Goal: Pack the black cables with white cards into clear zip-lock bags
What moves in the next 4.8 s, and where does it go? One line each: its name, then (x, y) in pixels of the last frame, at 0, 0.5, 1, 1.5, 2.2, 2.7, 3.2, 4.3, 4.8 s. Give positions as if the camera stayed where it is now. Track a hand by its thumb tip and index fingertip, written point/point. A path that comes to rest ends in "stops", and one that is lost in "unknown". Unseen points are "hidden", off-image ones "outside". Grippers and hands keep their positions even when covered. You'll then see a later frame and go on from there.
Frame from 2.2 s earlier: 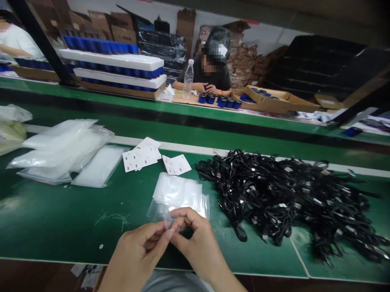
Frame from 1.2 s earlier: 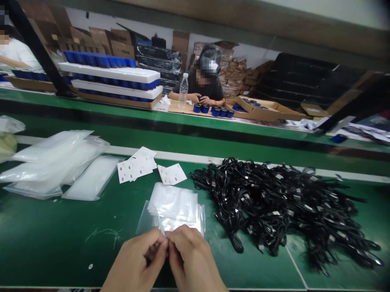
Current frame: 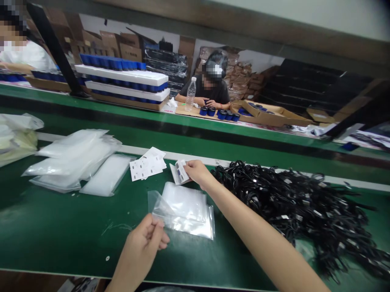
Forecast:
clear zip-lock bag: (157, 207) (142, 185) (135, 195) (143, 194) (151, 196) (166, 212) (174, 221) (166, 214) (174, 217)
white printed card: (174, 201) (160, 234) (160, 230) (165, 228) (176, 221) (172, 222) (172, 220) (165, 213) (170, 214)
left hand: (163, 218)/(162, 230) (145, 199)/(146, 209) (137, 199)/(142, 212) (144, 202)/(146, 208) (164, 217)/(165, 225) (171, 237)/(176, 241) unknown

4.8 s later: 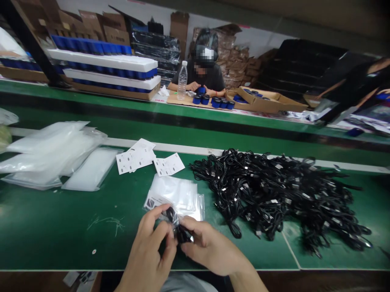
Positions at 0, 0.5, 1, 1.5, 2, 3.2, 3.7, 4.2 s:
clear zip-lock bag: (160, 209) (164, 213) (168, 236) (169, 237) (175, 233) (179, 233) (178, 238) (179, 239)
white printed card: (156, 206) (159, 207) (165, 236) (167, 241) (174, 240) (179, 239) (178, 243) (179, 245)
coiled black cable: (179, 226) (167, 214) (164, 237) (168, 240) (174, 239) (181, 239) (179, 243) (182, 243)
left hand: (168, 235)/(171, 240) (171, 234)/(175, 241) (176, 248)/(172, 219) (177, 222)/(173, 231) (165, 216)/(165, 225) unknown
right hand: (180, 247)/(167, 235) (178, 222)/(178, 227) (177, 234)/(180, 240) (180, 227)/(182, 230) (191, 216)/(191, 228) (185, 220)/(185, 227) (181, 227)/(179, 232) (186, 225)/(185, 231)

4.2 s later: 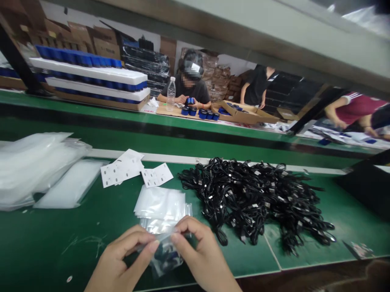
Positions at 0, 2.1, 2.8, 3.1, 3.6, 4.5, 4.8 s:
clear zip-lock bag: hidden hidden (157, 211) (157, 211) (152, 215) (152, 226) (144, 222)
left hand: (160, 242)/(159, 248) outside (139, 209)/(131, 218) (126, 208)/(130, 204) (125, 210)/(128, 201) (124, 214)/(131, 204) (115, 211)/(126, 206)

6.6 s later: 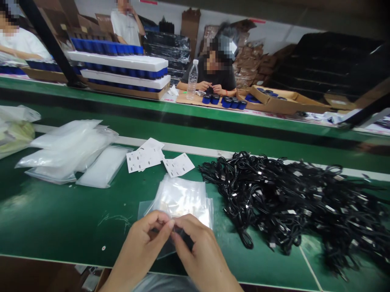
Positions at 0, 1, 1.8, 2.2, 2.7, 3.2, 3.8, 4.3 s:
clear zip-lock bag: (163, 221) (165, 219) (162, 206) (163, 205) (154, 196) (140, 185) (129, 185) (146, 188)
white printed card: (180, 165) (180, 165) (176, 164) (175, 165) (183, 154) (155, 230) (153, 219) (175, 215)
left hand: (174, 222)/(174, 228) (171, 225)/(167, 242) (169, 213)/(166, 227) (169, 213)/(165, 228) (157, 201)/(158, 209) (139, 191)/(141, 206) (130, 189)/(134, 201) (149, 196)/(149, 207)
right hand: (176, 232)/(166, 229) (186, 222)/(184, 232) (162, 165)/(172, 160) (162, 166)/(173, 162) (182, 155)/(183, 161) (158, 225)/(154, 229) (147, 234)/(145, 233) (173, 224)/(168, 229)

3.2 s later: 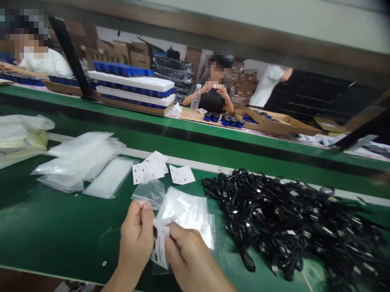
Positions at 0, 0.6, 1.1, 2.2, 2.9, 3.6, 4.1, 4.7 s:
clear zip-lock bag: (149, 196) (139, 196) (154, 200) (161, 217) (164, 218) (168, 220) (174, 217) (181, 216)
white printed card: (161, 243) (158, 233) (180, 229) (176, 229) (193, 240) (179, 230) (179, 222) (181, 215)
left hand: (149, 203)/(149, 218) (140, 200)/(142, 212) (157, 208)/(156, 219) unknown
right hand: (165, 238)/(161, 242) (153, 247)/(150, 246) (179, 238)/(174, 243) (177, 246)/(181, 234) (194, 237)/(188, 242) (193, 246)/(192, 243) (190, 237)/(184, 241) (192, 235)/(193, 231)

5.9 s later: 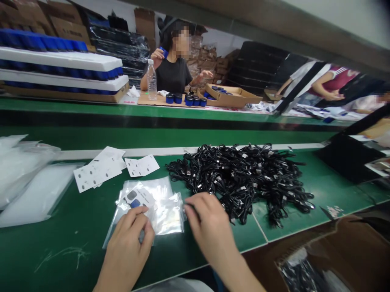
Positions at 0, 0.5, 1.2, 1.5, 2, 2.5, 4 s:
clear zip-lock bag: (138, 200) (136, 201) (129, 209) (136, 205) (133, 211) (141, 225) (146, 238)
white printed card: (138, 200) (136, 200) (128, 208) (134, 202) (130, 207) (140, 225) (146, 244)
coiled black cable: hidden (211, 173) (151, 219) (153, 224) (138, 213) (143, 224) (147, 244)
left hand: (148, 223)/(149, 229) (147, 222)/(146, 232) (143, 230)/(147, 232) (143, 231)/(147, 239) (144, 232)/(147, 239) (151, 238)/(146, 225) (136, 227)/(143, 230)
right hand: (190, 204)/(183, 201) (207, 174)/(201, 175) (152, 226)/(144, 234) (160, 246)/(141, 223) (154, 223)/(149, 230) (154, 220)/(156, 227) (158, 219)/(155, 233)

